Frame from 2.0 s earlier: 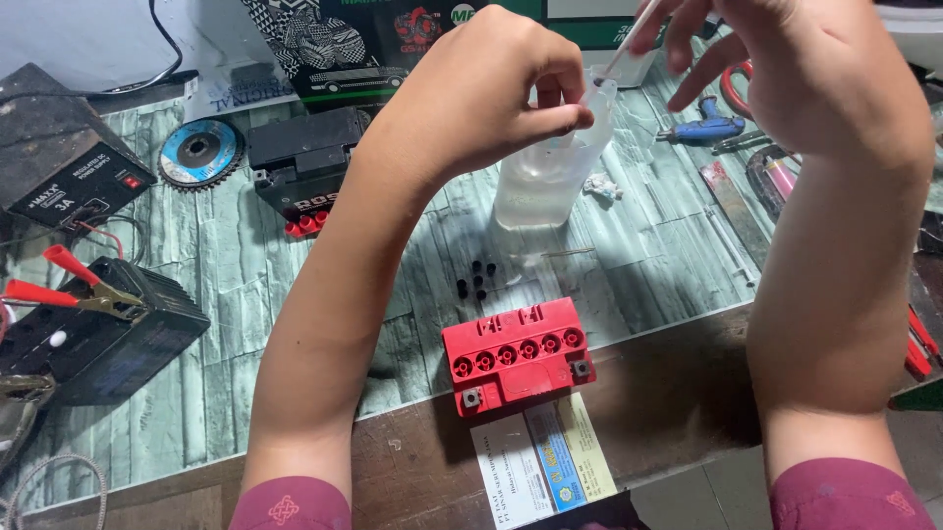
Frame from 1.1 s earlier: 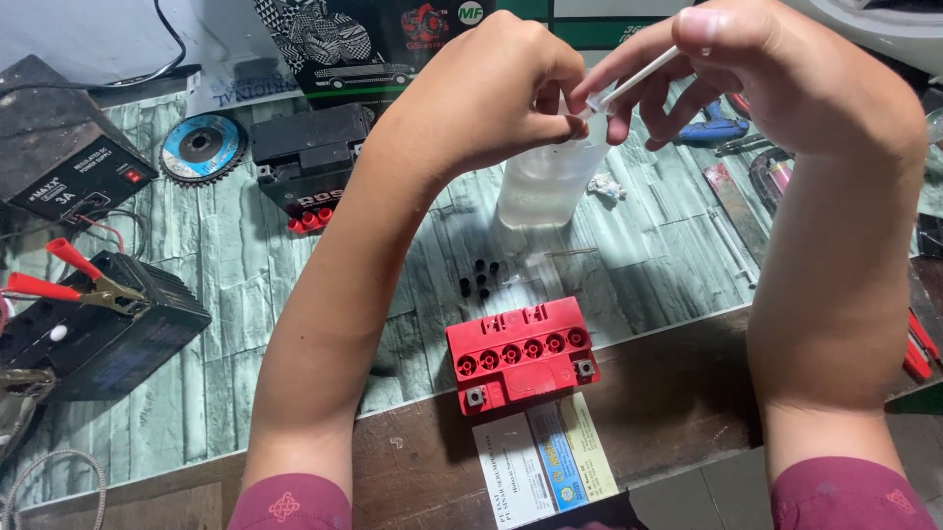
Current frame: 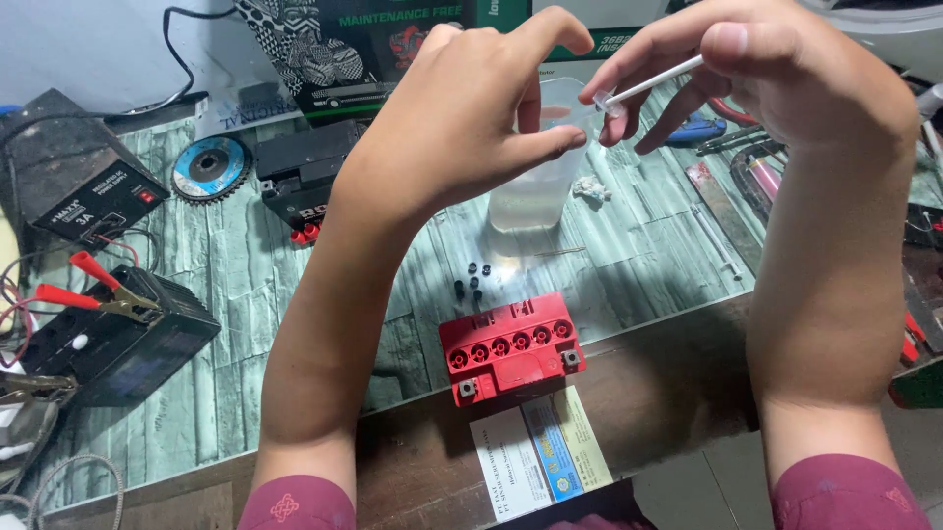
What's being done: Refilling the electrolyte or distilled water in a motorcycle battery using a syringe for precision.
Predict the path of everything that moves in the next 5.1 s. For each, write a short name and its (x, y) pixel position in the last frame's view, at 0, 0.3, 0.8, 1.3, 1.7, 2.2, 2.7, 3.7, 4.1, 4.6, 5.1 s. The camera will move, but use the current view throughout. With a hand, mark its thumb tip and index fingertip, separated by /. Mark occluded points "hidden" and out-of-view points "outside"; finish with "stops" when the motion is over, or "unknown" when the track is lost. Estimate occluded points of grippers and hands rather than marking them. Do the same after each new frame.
thin clear syringe with white plunger: (607, 102) (656, 89) (664, 115) (658, 119) (712, 133) (705, 261) (669, 273) (661, 271) (661, 277) (657, 288) (587, 315)
left hand: (583, 143)/(579, 72) (591, 110)/(574, 50) (575, 189)/(495, 71) (576, 183)/(543, 121) (475, 194)/(466, 139) (559, 280)/(581, 320) (558, 286)/(576, 335) (555, 289)/(577, 337) (556, 288)/(576, 337) (555, 286)/(579, 338) (559, 287)/(586, 332)
right hand: (703, 50)/(593, 102) (822, 9)/(649, 82) (816, 80)/(666, 108) (798, 85)/(661, 111) (925, 80)/(731, 120) (912, 188)/(710, 251) (772, 210)/(680, 273) (734, 196)/(673, 281) (741, 216)/(670, 289) (721, 222)/(671, 309) (646, 270)/(611, 338)

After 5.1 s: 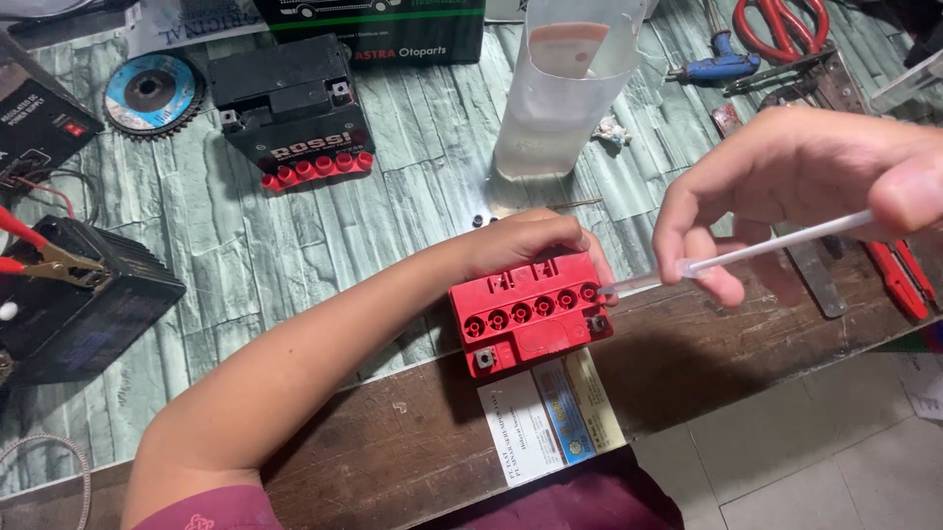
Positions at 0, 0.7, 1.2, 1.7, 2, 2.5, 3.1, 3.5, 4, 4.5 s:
thin clear syringe with white plunger: (684, 269) (641, 277) (648, 268) (666, 266) (660, 263) (652, 267) (649, 270) (647, 267) stops
left hand: (586, 233)/(611, 283) (585, 230)/(601, 280) (586, 225)/(604, 275) (590, 231)/(612, 278) (587, 229)/(610, 279) (586, 227)/(611, 277) (587, 224)/(611, 274) (587, 227)/(606, 270) (587, 226)/(607, 271) (588, 229)/(586, 270)
right hand: (878, 207)/(681, 294) (747, 233)/(631, 304) (762, 220)/(635, 297) (816, 215)/(653, 291) (807, 201)/(656, 293) (806, 187)/(641, 291) (783, 202)/(641, 295) (781, 203)/(636, 289) (764, 205)/(639, 287) (748, 207)/(643, 284)

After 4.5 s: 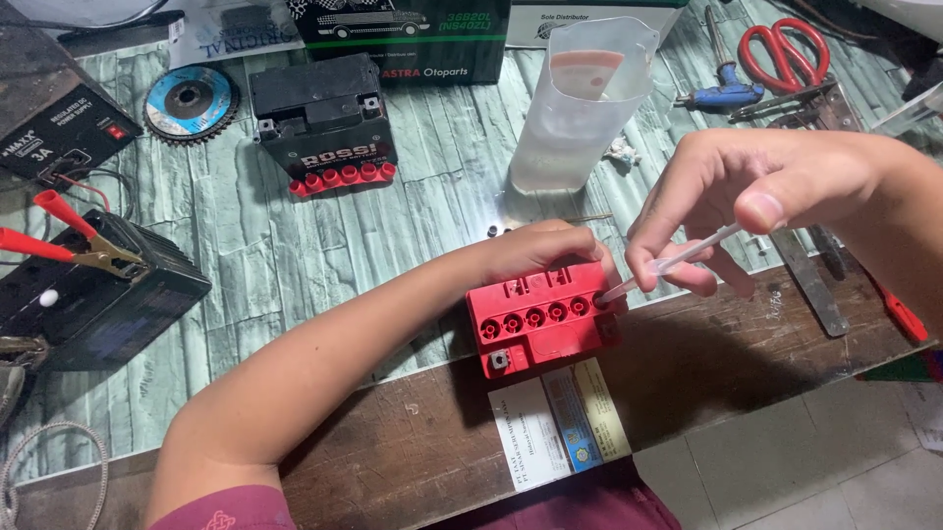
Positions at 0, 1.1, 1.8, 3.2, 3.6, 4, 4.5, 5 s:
thin clear syringe with white plunger: (657, 268) (657, 269) (658, 273) (649, 285) stops
left hand: (599, 245)/(595, 284) (598, 248)/(595, 287) (599, 246)/(604, 289) (598, 245)/(617, 292) stops
right hand: (751, 219)/(653, 292) (730, 232)/(653, 293) (711, 252)/(654, 295) (692, 278)/(658, 308) (690, 286)/(658, 313) (686, 280)/(665, 312) (681, 288)/(663, 315) (685, 293)/(668, 318)

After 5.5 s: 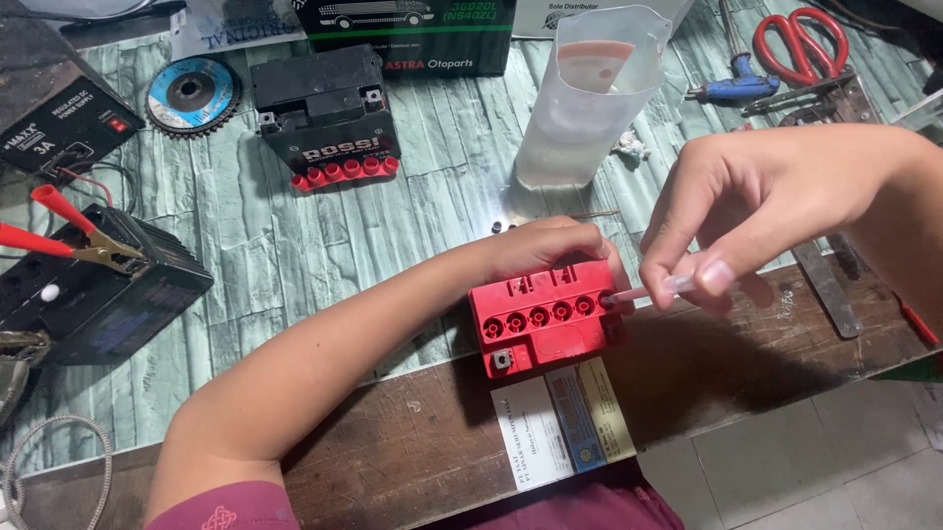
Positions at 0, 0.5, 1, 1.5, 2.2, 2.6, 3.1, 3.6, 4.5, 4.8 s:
thin clear syringe with white plunger: (659, 287) (658, 285) (650, 279) (670, 263) (661, 278) (660, 274) (657, 267) (894, 165) (709, 18) (685, 27)
left hand: (603, 239)/(623, 283) (603, 239)/(620, 286) (606, 239)/(616, 280) (608, 243)/(619, 286) (608, 240)/(614, 281) (607, 241)/(617, 281) (606, 242)/(584, 272) (623, 230)/(637, 267) (683, 36)/(663, 5) (652, 58)/(643, 45)
right hand: (695, 291)/(668, 314) (700, 295)/(671, 312) (639, 309)/(608, 297) (651, 287)/(637, 284) (638, 300)/(629, 288) (636, 304)/(624, 287) (629, 299)/(627, 291) (800, 165)/(810, 152) (702, 32)/(688, 43) (677, 46)/(674, 23)

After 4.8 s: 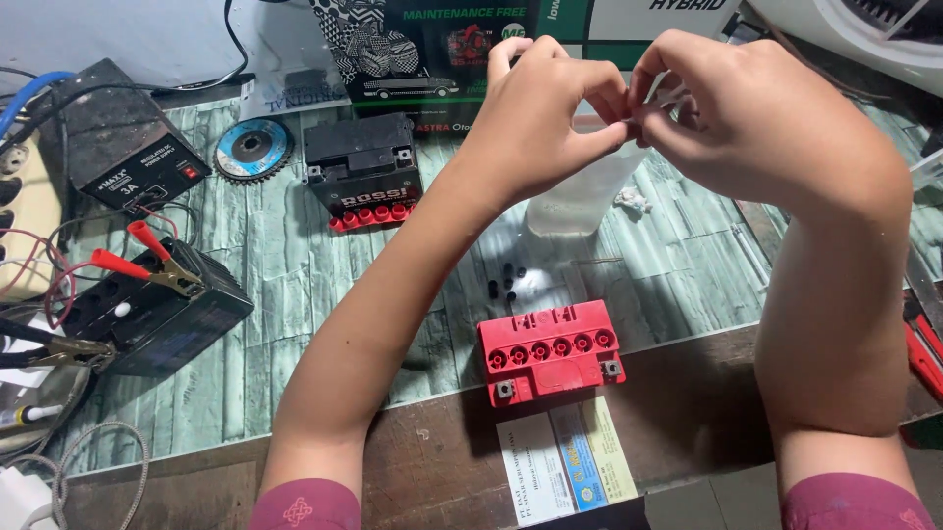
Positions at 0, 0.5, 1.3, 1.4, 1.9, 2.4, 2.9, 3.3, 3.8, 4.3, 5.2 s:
thin clear syringe with white plunger: (656, 106) (644, 106) (626, 106) (623, 109) (617, 124) (611, 122) stops
left hand: (630, 130)/(622, 119) (628, 130)/(613, 124) (620, 123)/(602, 115) (621, 126)/(601, 119) (615, 132)/(593, 131) (612, 136)/(593, 124) (603, 129)/(581, 134) (596, 132)/(580, 131) (605, 137)/(581, 133) (606, 134)/(577, 134) (612, 139)/(587, 137)
right hand: (650, 121)/(647, 102) (669, 92)/(676, 91) (642, 107)/(643, 75) (639, 108)/(640, 67) (632, 127)/(620, 69) (624, 127)/(611, 72) (616, 123)/(589, 67) (612, 123)/(591, 60) (625, 116)/(626, 66) (625, 107)/(633, 79) (632, 71)/(652, 52)

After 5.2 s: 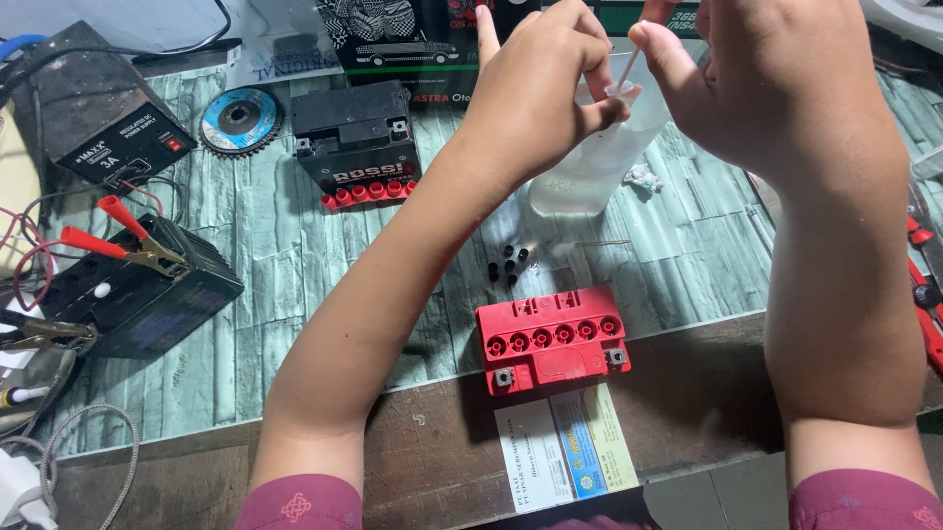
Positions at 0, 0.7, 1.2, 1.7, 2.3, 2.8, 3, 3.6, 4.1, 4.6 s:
thin clear syringe with white plunger: (619, 90) (623, 90) (623, 91) (631, 80) (663, 52) (671, 70) (657, 80) (651, 89) (661, 115) (752, 130)
left hand: (625, 111)/(598, 108) (628, 115)/(594, 108) (626, 114)/(593, 110) (636, 102)/(604, 98) (644, 87)/(628, 91) (652, 101)/(635, 101) (637, 102)/(629, 103) (652, 116)/(628, 111) (626, 108)/(637, 49) (611, 231)/(624, 214)

